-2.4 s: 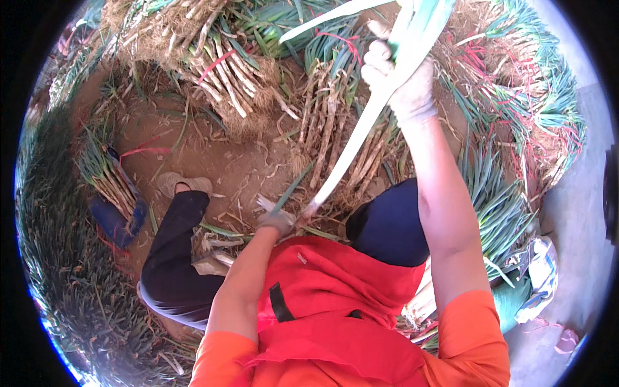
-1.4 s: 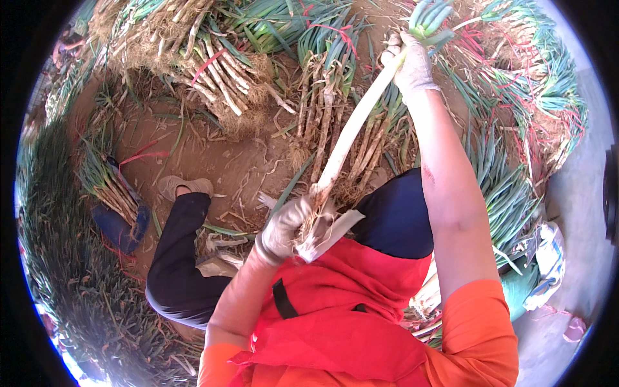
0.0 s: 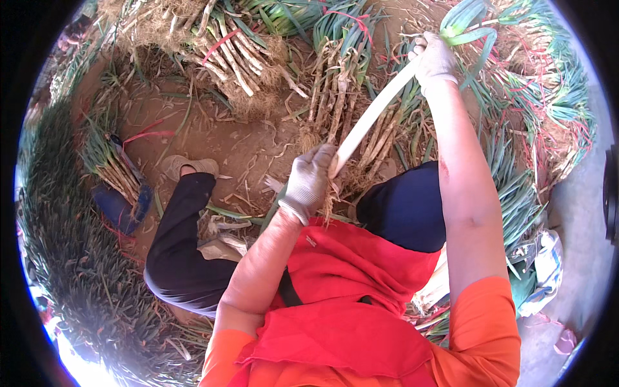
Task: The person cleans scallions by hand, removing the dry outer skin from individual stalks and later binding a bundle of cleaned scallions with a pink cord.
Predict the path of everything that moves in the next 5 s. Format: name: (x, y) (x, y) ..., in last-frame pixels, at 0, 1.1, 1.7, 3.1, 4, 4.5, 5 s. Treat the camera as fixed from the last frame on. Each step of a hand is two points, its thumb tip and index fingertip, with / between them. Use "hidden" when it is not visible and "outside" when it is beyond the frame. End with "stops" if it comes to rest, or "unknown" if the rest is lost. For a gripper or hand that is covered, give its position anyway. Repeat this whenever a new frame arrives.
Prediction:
thick scallion with roots: (397, 85) (392, 85) (370, 78) (389, 67) (347, 63) (424, 63) (495, 244)
left hand: (331, 146)/(337, 154) (307, 170)/(305, 167) (361, 129)/(338, 104) (300, 172)/(287, 157) (319, 135)/(310, 124) (261, 210)/(258, 209) (283, 212)/(282, 211)
right hand: (424, 31)/(424, 35) (416, 30)/(418, 33) (376, 28)/(382, 30) (392, 26)/(395, 32) (343, 30)/(348, 34) (459, 11)/(452, 11) (504, 227)/(499, 228)

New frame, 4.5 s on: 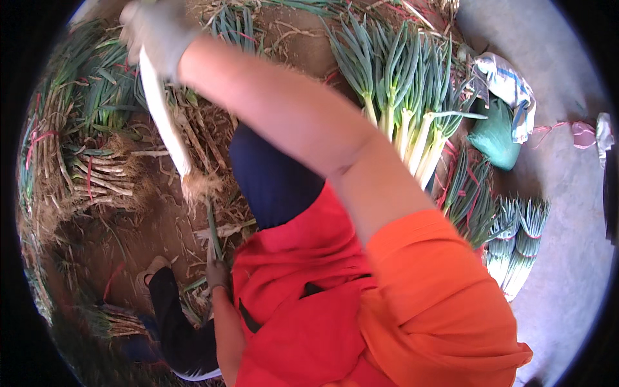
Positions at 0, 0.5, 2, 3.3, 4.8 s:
thick scallion with roots: (152, 77) (424, 110) hidden hidden hidden
scallion with roots: hidden hidden (245, 104) (214, 119) (189, 102)
left hand: (219, 260)/(218, 260) (234, 246)/(234, 246) (241, 236)/(241, 237) (221, 198)/(220, 194) (213, 206)/(200, 199)
right hand: (128, 20)/(127, 26) (417, 89)/(414, 93) (369, 230)/(367, 224) (252, 117)/(251, 123) (153, 54)/(143, 60)

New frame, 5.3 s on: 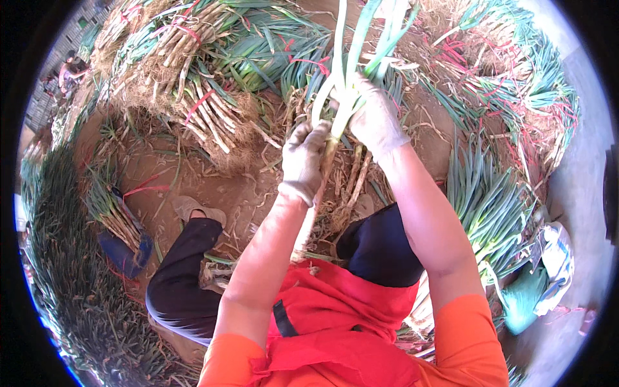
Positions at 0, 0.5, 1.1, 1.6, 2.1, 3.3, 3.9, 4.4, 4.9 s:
scallion with roots: (337, 131) (393, 119) (362, 118) (368, 119) (369, 126) (372, 127) (361, 116) (382, 120) (360, 120)
left hand: (325, 128)/(326, 127) (266, 270)/(259, 264) (321, 204)/(331, 199) (323, 200)/(324, 190) (318, 188)/(318, 181) (320, 188)/(324, 185) (348, 176)/(335, 152) (303, 209)/(298, 201) (346, 201)/(342, 204)
right hand: (358, 75)/(346, 71) (420, 76)/(411, 77) (371, 80)/(360, 78) (377, 73)/(373, 77) (388, 73)/(380, 79) (391, 66)/(380, 68) (352, 79)/(352, 81) (386, 72)/(386, 80) (353, 84)/(353, 90)

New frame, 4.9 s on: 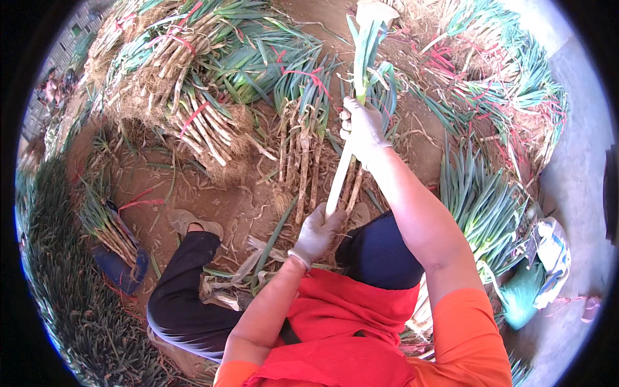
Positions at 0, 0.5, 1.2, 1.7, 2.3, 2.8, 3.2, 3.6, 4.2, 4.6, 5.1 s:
scallion with roots: (353, 131) (338, 118) (345, 121) (312, 124) (442, 141) (482, 269) (469, 280) hidden hidden hidden hidden
slender scallion with roots: hidden hidden hidden hidden hidden hidden hidden (364, 164) (360, 161) (351, 156) (339, 157)
left hand: (343, 210)/(340, 214) (327, 229)/(322, 220) (308, 218)/(322, 221) (282, 123)/(273, 107) (283, 269)/(281, 267) (268, 259)/(271, 259) (274, 263)/(275, 262) (302, 271)/(299, 263) (314, 229)/(310, 224) (326, 215)/(321, 214) (311, 239)/(301, 225)
right hand: (346, 96)/(347, 102) (333, 96)/(322, 106) (344, 80)/(327, 87) (313, 141)/(311, 139) (435, 91)/(433, 88) (484, 262)/(484, 262) (448, 293)/(450, 295) (446, 254)/(446, 249) (344, 190)/(352, 195) (353, 156)/(344, 161) (342, 147)/(342, 150)

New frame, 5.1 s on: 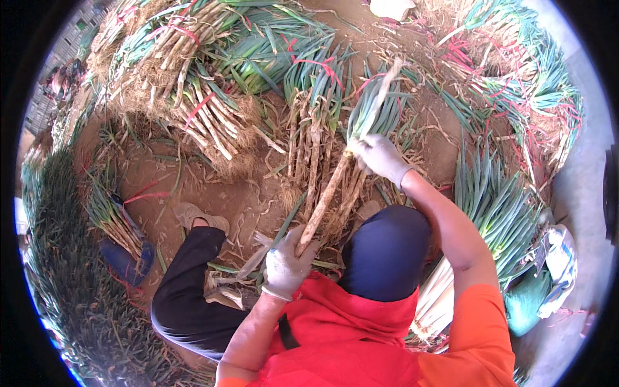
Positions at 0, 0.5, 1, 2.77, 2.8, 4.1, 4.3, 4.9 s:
slender scallion with roots: (347, 157) (296, 171) (322, 156) (355, 131) (356, 132) (360, 134) (361, 143) (359, 141)
left hand: (316, 244)/(306, 229) (264, 268)/(270, 255) (288, 279)/(282, 261) (336, 165)/(336, 154) (337, 165)/(340, 157) (300, 210)/(301, 209) (290, 258)/(289, 254) (315, 237)/(315, 226)
right hand: (351, 145)/(351, 148) (330, 144)/(333, 150) (329, 97)/(321, 97) (393, 68)/(360, 76) (395, 68)/(361, 76) (394, 60)/(357, 67) (386, 75)/(355, 86) (393, 81)/(379, 85)

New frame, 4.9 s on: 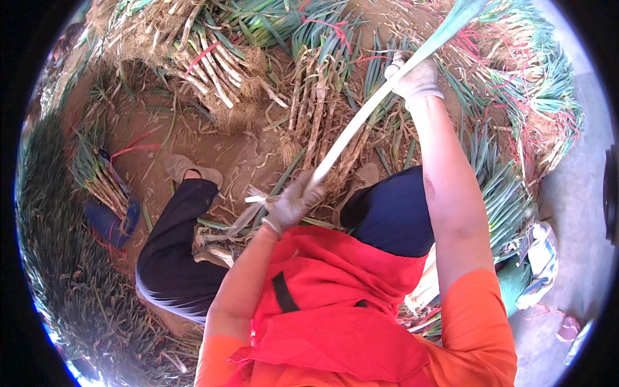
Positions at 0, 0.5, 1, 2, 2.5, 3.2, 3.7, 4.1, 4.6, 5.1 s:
slender scallion with roots: (378, 97) (381, 84) (420, 89) (463, 267) hidden hidden hidden hidden hidden hidden
scallion with yellowish outer leaf: hidden hidden hidden hidden (369, 126) (372, 121) (369, 128) (345, 111) (306, 102) (296, 107)
left hand: (322, 188)/(320, 178) (353, 189)/(356, 205) (296, 218)/(300, 210) (271, 222)/(271, 219) (281, 206)/(280, 206) (340, 188)/(332, 179) (329, 194)/(331, 193) (316, 224)/(311, 203) (302, 190)/(276, 166) (286, 178)/(293, 167)
right hand: (417, 49)/(404, 50) (373, 53)/(374, 53) (433, 56)/(432, 56) (453, 262)/(463, 262) (404, 305)/(404, 306) (396, 291)/(396, 295) (377, 151)/(371, 155) (358, 89)/(349, 83) (305, 116)/(313, 122) (323, 58)/(318, 64)

